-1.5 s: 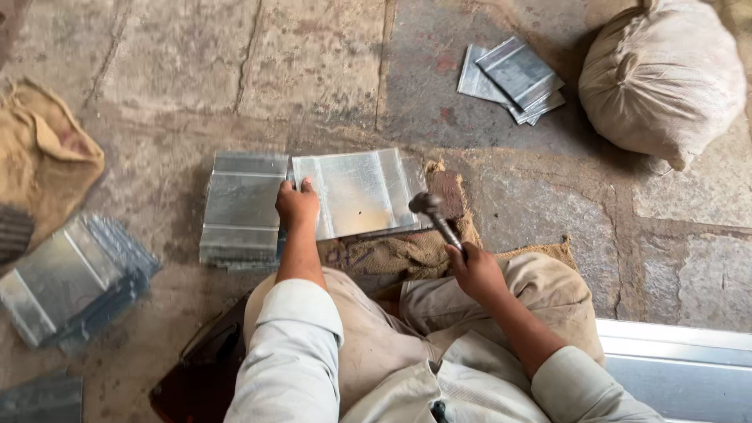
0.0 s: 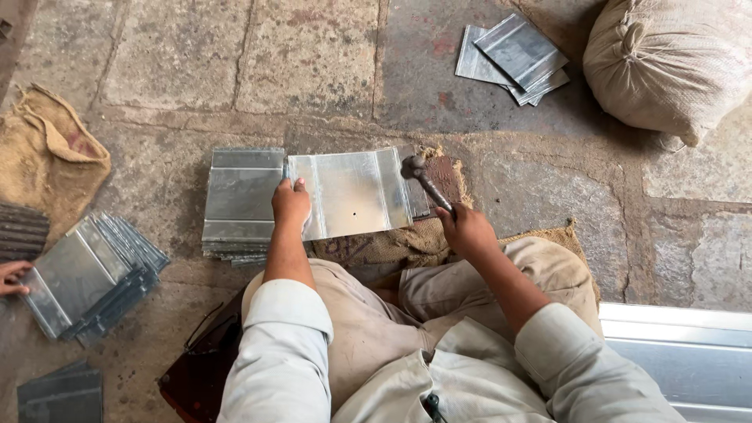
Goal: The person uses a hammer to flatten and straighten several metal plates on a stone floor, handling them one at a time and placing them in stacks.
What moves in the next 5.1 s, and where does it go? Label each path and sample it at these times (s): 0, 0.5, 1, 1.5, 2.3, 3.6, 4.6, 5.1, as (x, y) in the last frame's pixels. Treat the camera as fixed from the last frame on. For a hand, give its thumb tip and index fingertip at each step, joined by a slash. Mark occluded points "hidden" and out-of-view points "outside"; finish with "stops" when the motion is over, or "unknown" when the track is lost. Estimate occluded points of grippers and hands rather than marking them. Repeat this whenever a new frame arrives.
ball-peen hammer: (430, 188) (431, 206) (427, 173) (440, 169) (466, 205) (545, 151) (427, 171) (429, 175)
shiny metal plate with a small hole: (350, 193) (350, 188) (352, 195) (350, 196) (370, 177) (374, 208) stops
left hand: (300, 174)/(296, 181) (305, 174)/(294, 177) (316, 176)/(295, 173) (308, 178)/(296, 182) (319, 183)/(318, 182) (353, 199)/(308, 180) (351, 199)/(306, 169) (351, 197)/(307, 168)
right hand: (439, 209)/(451, 216) (442, 228)/(454, 235) (436, 191)/(444, 198) (443, 190)/(452, 205) (465, 211)/(464, 229) (514, 179)/(515, 180) (433, 190)/(446, 195) (437, 192)/(447, 200)

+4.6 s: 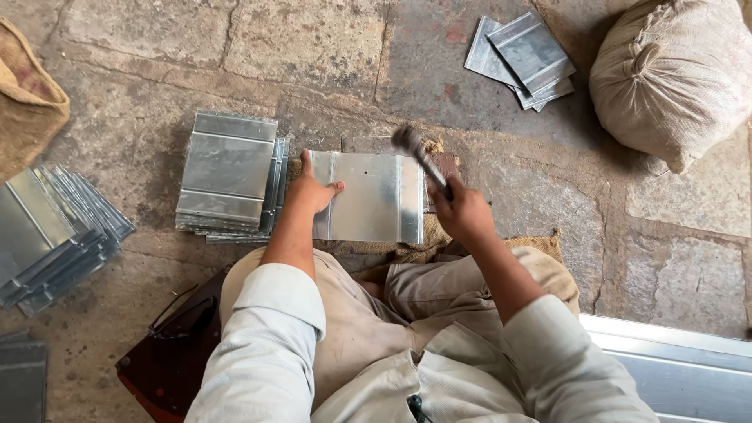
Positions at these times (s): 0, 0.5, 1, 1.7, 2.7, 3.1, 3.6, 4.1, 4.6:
ball-peen hammer: (430, 168) (431, 172) (424, 181) (460, 146) (422, 182) (453, 190) (480, 198) (497, 202) (486, 201)
shiny metal plate with a small hole: (365, 196) (367, 193) (366, 188) (367, 179) (361, 180) (363, 178) (358, 172) (356, 171) (350, 169)
left hand: (343, 185)/(298, 145) (342, 182)/(299, 144) (344, 176)/(293, 150) (338, 170)/(294, 163) (329, 167)/(293, 163) (327, 167)/(294, 165) (322, 166)/(288, 165) (318, 163)/(289, 164) (312, 161)/(281, 161)
right hand: (435, 189)/(446, 195) (437, 191)/(446, 200) (438, 192)/(447, 197) (467, 184)/(469, 196) (431, 205)/(443, 213) (446, 212)/(452, 217) (460, 210)/(458, 210) (470, 217)/(468, 217) (469, 222)/(470, 223)

